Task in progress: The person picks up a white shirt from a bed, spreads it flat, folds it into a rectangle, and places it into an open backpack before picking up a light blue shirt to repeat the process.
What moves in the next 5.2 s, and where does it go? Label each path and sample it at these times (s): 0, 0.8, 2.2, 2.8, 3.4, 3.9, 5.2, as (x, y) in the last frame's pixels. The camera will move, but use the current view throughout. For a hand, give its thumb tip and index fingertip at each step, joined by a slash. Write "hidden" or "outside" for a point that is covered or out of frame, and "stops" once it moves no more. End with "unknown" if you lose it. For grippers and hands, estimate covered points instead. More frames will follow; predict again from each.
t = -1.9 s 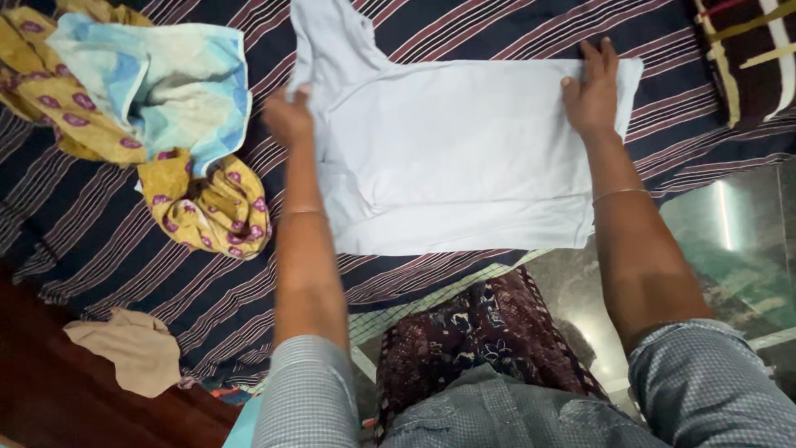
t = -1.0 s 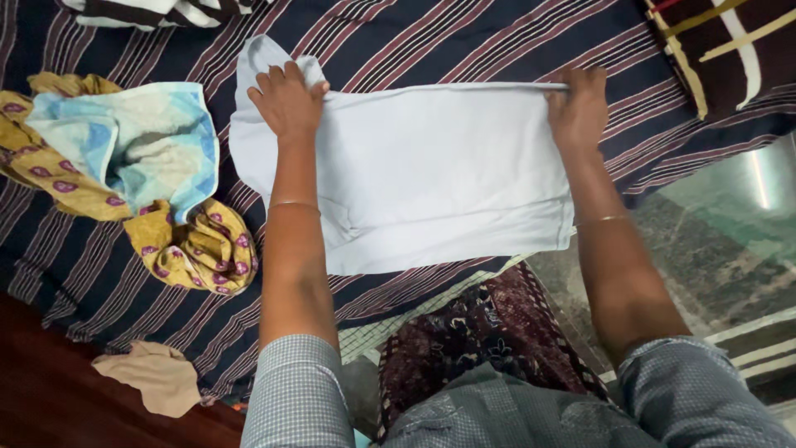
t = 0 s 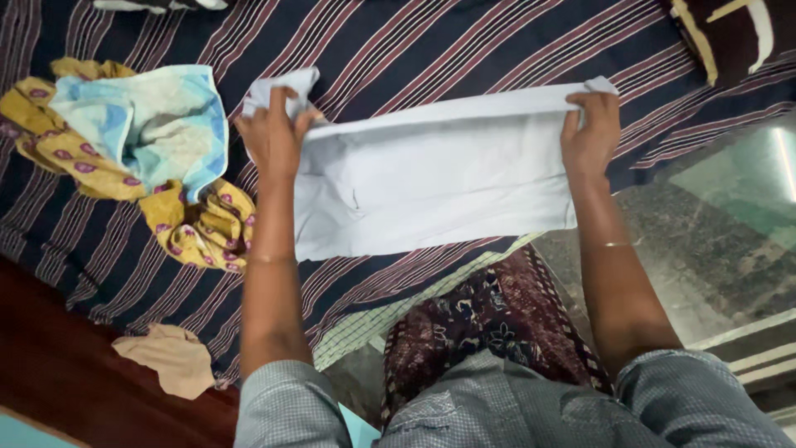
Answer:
white T-shirt: (429, 168) (442, 197) (405, 226) (444, 223) (449, 224) (438, 228) (419, 215)
left hand: (314, 112)/(291, 99) (366, 221)/(336, 208) (296, 198)/(300, 206) (282, 213)/(271, 206) (282, 215)/(278, 211) (376, 277)/(366, 268) outside
right hand: (574, 112)/(571, 100) (549, 212)/(551, 195) (331, 283)/(321, 268) (342, 314)/(323, 298) (332, 327)/(314, 321) (412, 277)/(411, 263) (547, 236)/(558, 237)

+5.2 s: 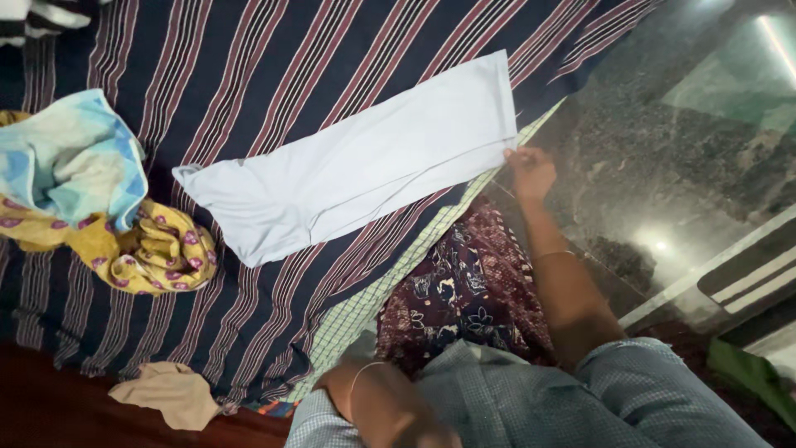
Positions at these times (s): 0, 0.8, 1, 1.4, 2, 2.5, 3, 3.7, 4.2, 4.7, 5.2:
white T-shirt: (367, 164) (360, 172) (356, 174) (356, 174) (356, 174) (348, 169) (358, 148) (295, 139) (299, 109) (298, 113) (366, 153)
left hand: (496, 394)/(513, 368) (420, 183)/(363, 138) (417, 200)/(362, 139) (413, 202)/(360, 139) (410, 198)/(358, 137) (406, 193)/(354, 137) (379, 212)/(338, 196) (317, 245)/(289, 238) (313, 245)/(291, 238) (314, 239)/(295, 229) (326, 199)/(318, 181)
right hand: (508, 154)/(520, 152) (511, 174)/(515, 174) (516, 158)/(521, 153) (462, 130)/(468, 122) (594, 183)/(595, 184) (481, 137)/(504, 118) (492, 118)/(514, 110) (304, 163)/(257, 125) (347, 119)/(349, 91) (350, 106)/(357, 95) (390, 157)/(378, 112)

